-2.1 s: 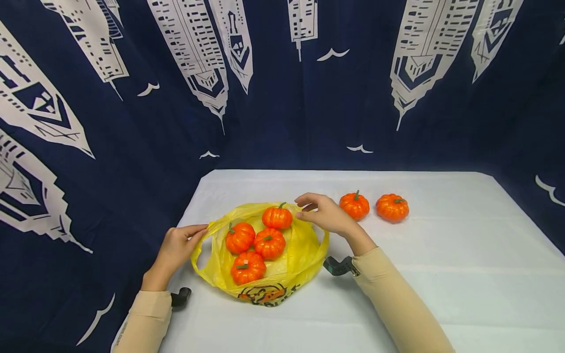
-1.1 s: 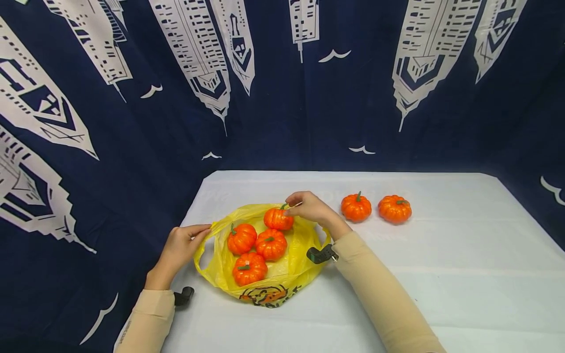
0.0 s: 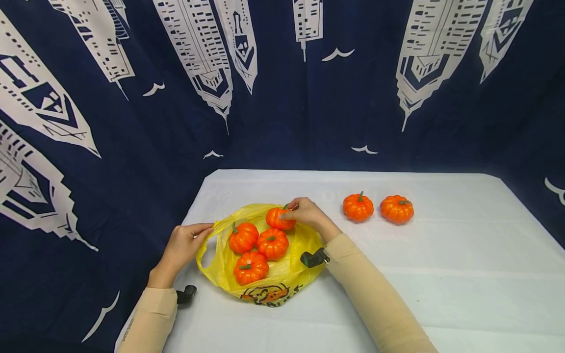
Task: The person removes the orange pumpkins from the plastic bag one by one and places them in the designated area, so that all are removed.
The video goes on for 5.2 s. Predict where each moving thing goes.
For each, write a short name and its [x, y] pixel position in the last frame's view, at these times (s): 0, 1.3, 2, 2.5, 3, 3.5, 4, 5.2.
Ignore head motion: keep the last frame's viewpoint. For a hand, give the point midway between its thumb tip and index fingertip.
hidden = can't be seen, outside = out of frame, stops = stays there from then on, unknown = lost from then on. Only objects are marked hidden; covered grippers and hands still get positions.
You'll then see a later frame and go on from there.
small orange pumpkin: [281, 220] [280, 218] [276, 217] [279, 217] [288, 220] [304, 222] [316, 231] [353, 234]
right hand: [290, 214] [290, 214] [287, 214] [291, 215] [302, 218] [319, 222] [332, 229] [369, 230]

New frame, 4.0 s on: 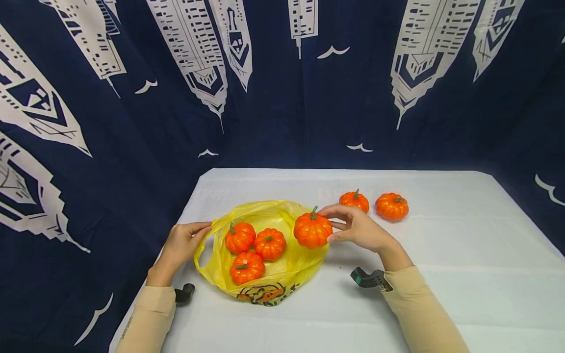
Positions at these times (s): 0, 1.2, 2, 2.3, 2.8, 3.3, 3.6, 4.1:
small orange pumpkin: [313, 229] [350, 232] [357, 236] [358, 236] [359, 237] [358, 239] stops
right hand: [328, 228] [365, 228] [371, 232] stops

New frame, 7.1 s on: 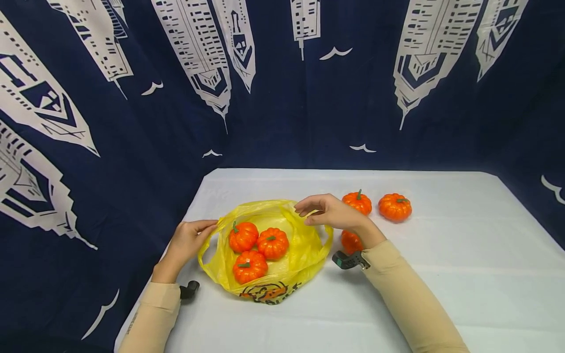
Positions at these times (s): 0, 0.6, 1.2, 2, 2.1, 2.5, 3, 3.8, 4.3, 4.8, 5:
right hand: [306, 215] [295, 216] [288, 219] [282, 224] [281, 225] [279, 230] [280, 236] [280, 237] [282, 237] stops

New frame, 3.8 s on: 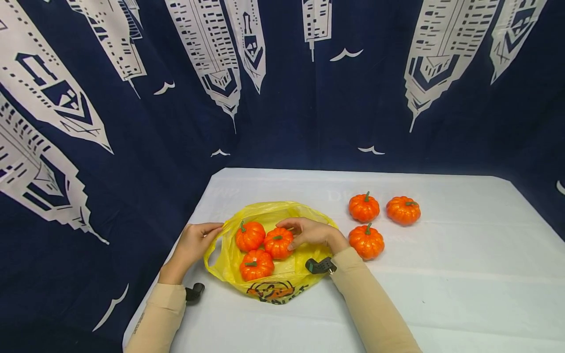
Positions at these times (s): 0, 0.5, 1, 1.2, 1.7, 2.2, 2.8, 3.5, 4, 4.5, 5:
small orange pumpkin: [279, 243] [280, 242] [280, 241] [280, 239] [285, 233] [296, 231] [320, 224] [350, 222] [378, 219] [392, 220] [412, 225]
right hand: [287, 238] [289, 237] [290, 235] [290, 234] [297, 227] [307, 224] [333, 221] [364, 218] [393, 214] [407, 217] [427, 221]

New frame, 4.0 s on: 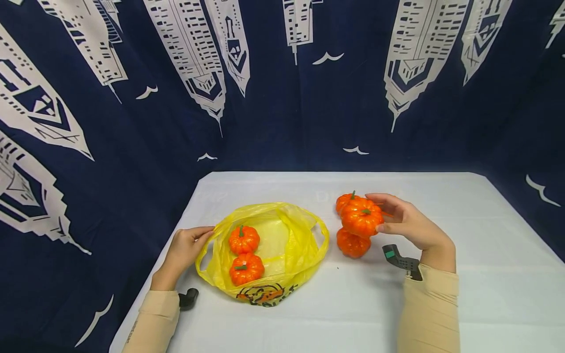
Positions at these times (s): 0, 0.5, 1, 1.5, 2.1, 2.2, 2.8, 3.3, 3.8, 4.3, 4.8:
small orange pumpkin: [362, 217] [375, 217] [394, 221] [399, 231] [398, 237] stops
right hand: [376, 211] [390, 214] [409, 217] [412, 227] [411, 234] [411, 235] [409, 236] [407, 235] [409, 230] [404, 222] [372, 212]

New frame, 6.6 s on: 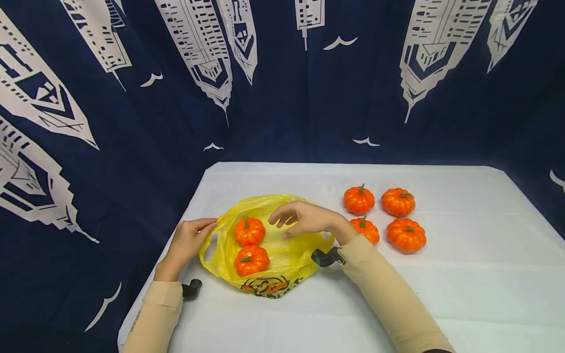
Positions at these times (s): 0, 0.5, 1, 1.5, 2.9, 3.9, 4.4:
small orange pumpkin: [252, 260] [252, 260] [252, 260] [252, 260] [252, 260] [259, 252] [264, 245]
right hand: [282, 231] [268, 237] [260, 246] [260, 250] [260, 255] [267, 247] [274, 239]

